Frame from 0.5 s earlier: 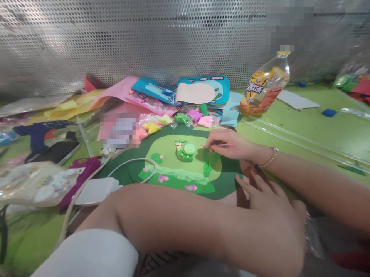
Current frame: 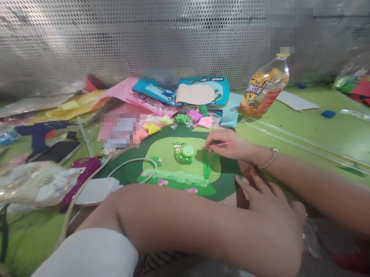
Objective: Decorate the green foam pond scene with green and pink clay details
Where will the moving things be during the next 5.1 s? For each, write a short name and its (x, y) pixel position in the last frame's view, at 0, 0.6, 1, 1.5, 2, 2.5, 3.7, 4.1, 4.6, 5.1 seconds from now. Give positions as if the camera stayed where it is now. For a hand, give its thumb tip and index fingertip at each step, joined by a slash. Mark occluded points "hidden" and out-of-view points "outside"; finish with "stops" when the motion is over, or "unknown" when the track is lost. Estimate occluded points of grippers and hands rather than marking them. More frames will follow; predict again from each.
pink clay sculpting tool: (217, 145) (216, 147) (213, 139) (213, 139) (211, 135) (209, 135) (205, 141) stops
left hand: (306, 250)/(284, 201) (306, 250)/(283, 199) (305, 247)/(283, 204) (305, 244)/(284, 203) (304, 248)/(285, 204) (297, 246)/(285, 202) (291, 236)/(283, 202) (289, 232)/(284, 203) (286, 228)/(284, 203) (286, 227)/(283, 200)
right hand: (212, 146)/(206, 149) (210, 147)/(204, 151) (205, 143)/(207, 141) (205, 143)/(207, 141) (205, 138)/(208, 136) (205, 135)/(205, 139) (204, 139)/(201, 148) (202, 141)/(200, 149) (202, 141)/(198, 147) (203, 143)/(202, 143)

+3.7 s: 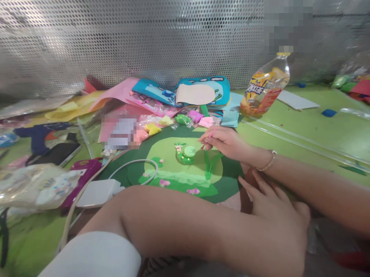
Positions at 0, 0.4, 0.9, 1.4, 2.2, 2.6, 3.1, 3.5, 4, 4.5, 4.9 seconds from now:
pink clay sculpting tool: (207, 142) (207, 142) (207, 141) (208, 140) (211, 140) (214, 134) (215, 131) (208, 139) (207, 142) (205, 145) (205, 147)
left hand: (295, 237)/(286, 202) (293, 232)/(287, 204) (289, 229)/(287, 203) (289, 228)/(286, 200) (290, 223)/(286, 201) (290, 226)/(286, 204) (288, 224)/(287, 204) (288, 223)/(286, 198) (290, 232)/(287, 201) (286, 223)/(286, 202) (287, 222)/(286, 203)
right hand: (206, 139)/(203, 149) (204, 141)/(202, 149) (204, 141)/(199, 147) (204, 144)/(204, 144) (204, 147)/(205, 144) (208, 133)/(205, 134) (208, 134)/(201, 135) (202, 146)/(205, 146) (208, 141)/(208, 148) (209, 142)/(209, 145) (212, 144)/(211, 147)

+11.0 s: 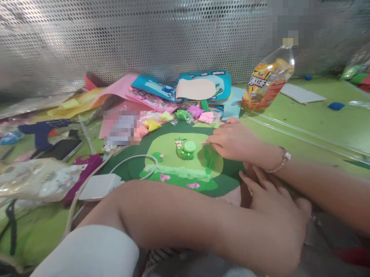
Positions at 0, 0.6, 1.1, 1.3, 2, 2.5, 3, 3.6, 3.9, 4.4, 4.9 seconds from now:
pink clay sculpting tool: (206, 143) (207, 142) (207, 143) (207, 142) (207, 142) (207, 143) (207, 140) (207, 142) (206, 143) (206, 142) (204, 134)
left hand: (287, 212)/(288, 195) (289, 215)/(289, 196) (286, 219)/(290, 195) (286, 215)/(288, 195) (286, 213)/(290, 195) (285, 214)/(287, 195) (285, 214)/(289, 196) (286, 217)/(287, 196) (286, 215)/(288, 198) (288, 220)/(289, 196) (286, 217)/(290, 196)
right hand: (213, 141)/(217, 148) (215, 140)/(216, 145) (215, 141)/(216, 147) (215, 141)/(214, 146) (216, 142)/(213, 147) (215, 142)/(212, 146) (214, 139)/(214, 145) (214, 140)/(213, 146) (214, 139)/(213, 144) (214, 138)/(211, 145) (213, 135)/(210, 138)

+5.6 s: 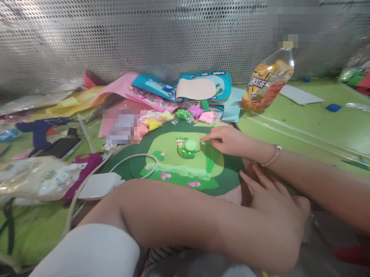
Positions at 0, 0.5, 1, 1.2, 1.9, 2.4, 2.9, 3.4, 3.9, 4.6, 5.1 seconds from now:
pink clay sculpting tool: (206, 141) (206, 141) (208, 145) (207, 147) (210, 143) (211, 152) (211, 151) (208, 145) (210, 142) stops
right hand: (213, 141)/(202, 142) (214, 142)/(202, 143) (215, 143)/(207, 148) (215, 143)/(209, 150) (218, 140)/(203, 142) (215, 146)/(203, 148) (217, 144)/(204, 148) (215, 143)/(200, 144) (218, 140)/(204, 144) (217, 139)/(207, 146) (217, 140)/(207, 146)

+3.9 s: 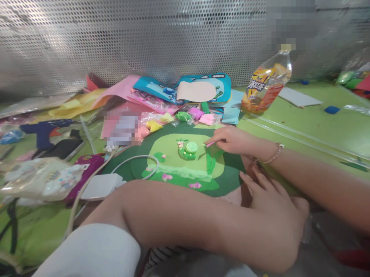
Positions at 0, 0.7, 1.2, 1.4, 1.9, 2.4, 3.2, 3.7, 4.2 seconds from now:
pink clay sculpting tool: (210, 144) (211, 144) (211, 145) (210, 144) (209, 144) (209, 146) (213, 152) (229, 118) hidden
small clear bag of light green clay: (307, 228) (307, 227) (308, 228) (308, 227) (306, 228) (306, 228) (305, 229) (304, 227) (247, 128)
left hand: (284, 212)/(285, 198) (286, 212)/(287, 198) (284, 211)/(285, 198) (284, 211)/(285, 198) (285, 213)/(285, 199) (284, 215)/(286, 198) (288, 220)/(285, 199) (305, 241)/(280, 196) (242, 142)/(243, 122)
right hand: (218, 141)/(205, 146) (217, 141)/(208, 147) (217, 141)/(208, 148) (217, 142)/(207, 147) (216, 141)/(207, 147) (216, 142)/(207, 149) (219, 146)/(204, 149) (226, 121)/(215, 121) (231, 111)/(228, 116)

